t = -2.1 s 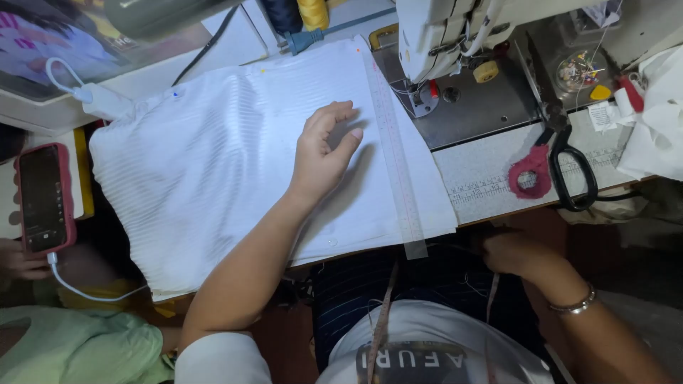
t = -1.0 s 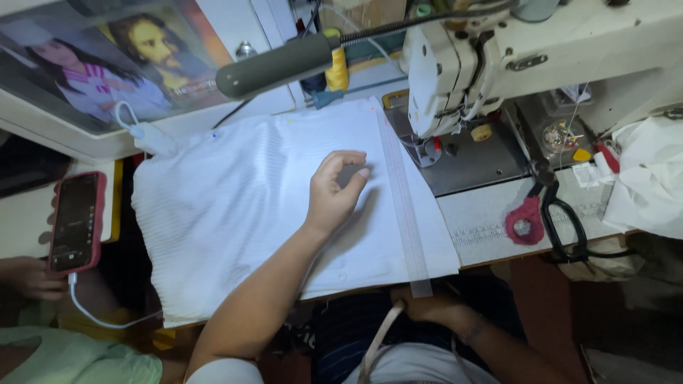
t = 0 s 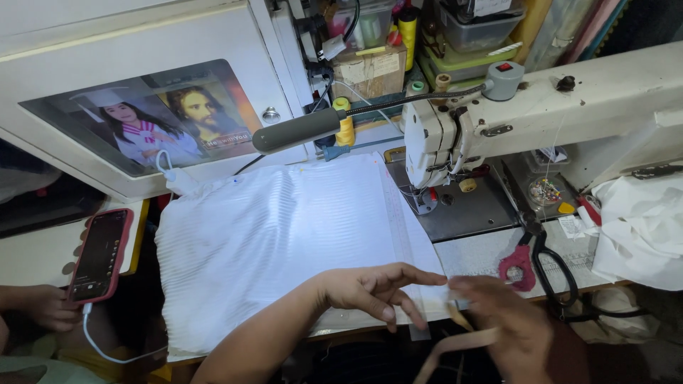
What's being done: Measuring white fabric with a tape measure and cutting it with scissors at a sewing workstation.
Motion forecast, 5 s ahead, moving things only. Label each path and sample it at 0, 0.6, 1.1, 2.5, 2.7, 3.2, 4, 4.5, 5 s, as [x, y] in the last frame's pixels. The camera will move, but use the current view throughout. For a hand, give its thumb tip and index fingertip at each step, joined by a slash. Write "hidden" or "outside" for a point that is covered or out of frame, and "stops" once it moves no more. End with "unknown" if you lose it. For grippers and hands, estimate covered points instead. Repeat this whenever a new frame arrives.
beige tape measure: [461, 325] [470, 299] [413, 269] [428, 243] [428, 243] [430, 242] [430, 239] [429, 240] [424, 242]
left hand: [393, 320]/[433, 286] [402, 292]/[412, 287] [413, 274]/[402, 265] [402, 270]/[416, 254] [402, 270]/[416, 255] [411, 269]/[408, 243] [418, 277]/[421, 250] [418, 278]/[420, 251] [416, 281]/[411, 240]
right hand: [491, 330]/[463, 302] [573, 340]/[567, 329] [422, 280]/[410, 257] [442, 252]/[437, 249] [443, 250]/[437, 251] [443, 252]/[437, 253] [440, 249]/[436, 250] [445, 254]/[440, 255] [441, 258]/[430, 260]

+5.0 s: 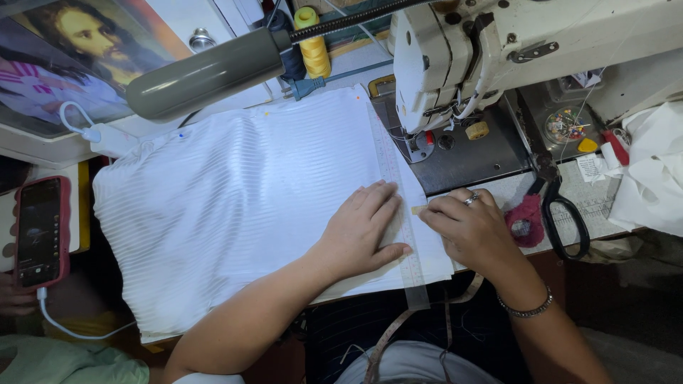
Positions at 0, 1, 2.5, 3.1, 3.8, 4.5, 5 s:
beige tape measure: [419, 210] [420, 210] [357, 344] stops
yellow tailor's chalk: [587, 145] [587, 145] hidden [431, 211] [410, 198] [409, 190] [404, 165]
right hand: [437, 217]/[425, 219] [436, 218]/[424, 221] [585, 157]/[591, 149] [437, 216]/[431, 203] [423, 198]/[414, 206] [418, 189]/[411, 191] [416, 160]/[409, 163]

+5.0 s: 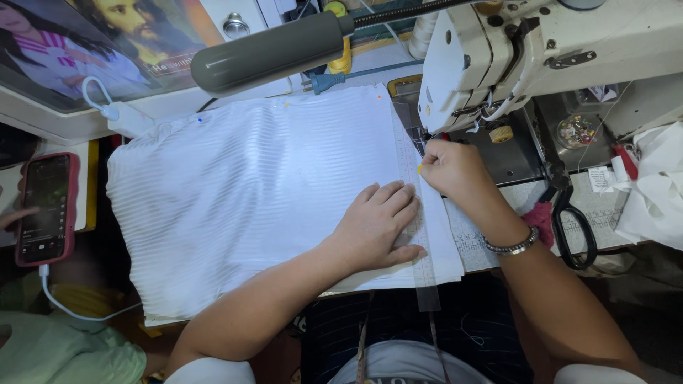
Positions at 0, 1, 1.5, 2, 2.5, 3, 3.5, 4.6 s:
clear plastic ruler: [413, 199] [413, 199] [413, 199] [413, 199] [413, 199] [413, 199] [413, 199] [327, 223]
yellow tailor's chalk: [420, 169] [421, 164] [421, 165] [440, 168] [429, 212] [500, 204] [582, 195] [580, 122]
left hand: [421, 249]/[417, 204] [420, 251]/[417, 206] [419, 259]/[418, 215] [419, 261]/[417, 210] [420, 263]/[415, 212] [420, 263]/[422, 213] [419, 266]/[421, 208] [319, 222]/[315, 194]
right hand: [433, 164]/[426, 167] [431, 164]/[423, 163] [433, 159]/[424, 160] [449, 171]/[442, 166] [439, 209]/[433, 216] [437, 230]/[438, 246] [593, 204]/[594, 203] [503, 319]/[488, 298]

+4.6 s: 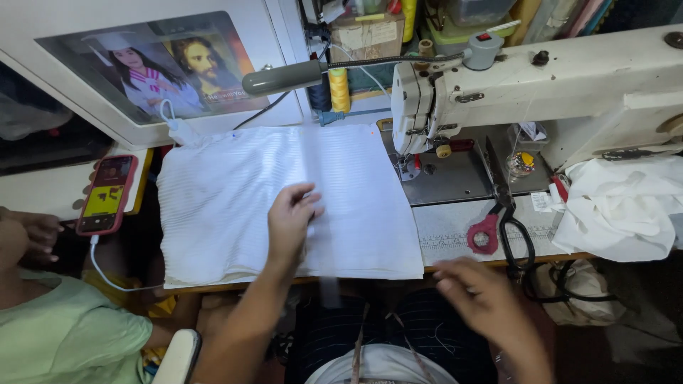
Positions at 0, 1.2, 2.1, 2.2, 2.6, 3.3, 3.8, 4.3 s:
clear plastic ruler: [319, 213] outside [489, 201] [486, 196] [473, 205] [453, 219] stops
left hand: [312, 207]/[311, 187] [343, 299]/[344, 284] [380, 267]/[382, 254] [383, 262]/[385, 248] [388, 261]/[398, 246] [321, 253]/[324, 236] [395, 275]/[385, 253] [403, 249]/[403, 246]
right hand: [443, 283]/[433, 268] outside [507, 220]/[502, 221] [504, 220]/[503, 227] [465, 216]/[470, 232] [423, 274]/[414, 259] [419, 257]/[409, 251] [424, 256]/[416, 246]

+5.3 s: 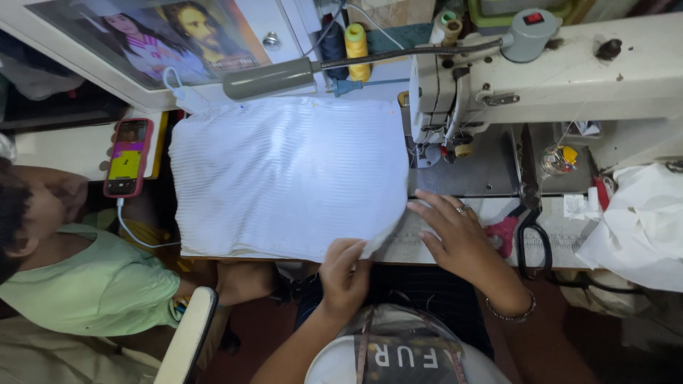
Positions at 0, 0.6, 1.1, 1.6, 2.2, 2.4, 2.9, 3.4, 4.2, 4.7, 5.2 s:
white ribbed fabric: [290, 179] [268, 181] [266, 180] [263, 183] [263, 184] [261, 184] [259, 184] stops
left hand: [368, 249]/[372, 245] [231, 249]/[239, 249] [198, 262]/[191, 257] [201, 267]/[193, 263] [230, 275]/[229, 265] [234, 275]/[236, 271] [248, 194]/[241, 183] [283, 147]/[272, 142] [272, 148]/[273, 151] [276, 156]/[275, 155] [274, 161]/[266, 152]
right hand: [423, 232]/[409, 206] [381, 169]/[366, 150] [349, 162]/[339, 161] [327, 161]/[319, 152] [291, 92]/[296, 98] [285, 97]/[289, 103] [281, 120]/[281, 114] [283, 122]/[287, 114] [283, 116]/[286, 112] stops

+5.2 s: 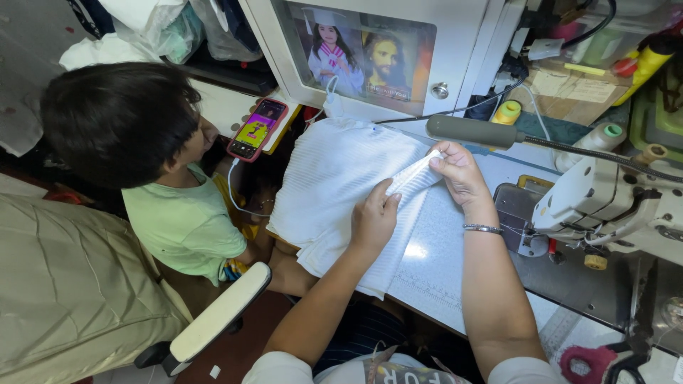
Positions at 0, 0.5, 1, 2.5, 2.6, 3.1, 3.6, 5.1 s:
left hand: [396, 195]/[390, 183] [398, 200]/[390, 191] [395, 203]/[386, 202] [390, 199]/[382, 190] [385, 200]/[380, 188] [379, 203]/[381, 195] [386, 206]/[392, 199] [380, 202]/[385, 195]
right hand: [423, 157]/[428, 155] [423, 162]/[428, 158] [425, 162]/[430, 157] [424, 155]/[427, 156] [425, 156]/[428, 156] [429, 163]/[429, 162] [433, 162]/[436, 161] outside

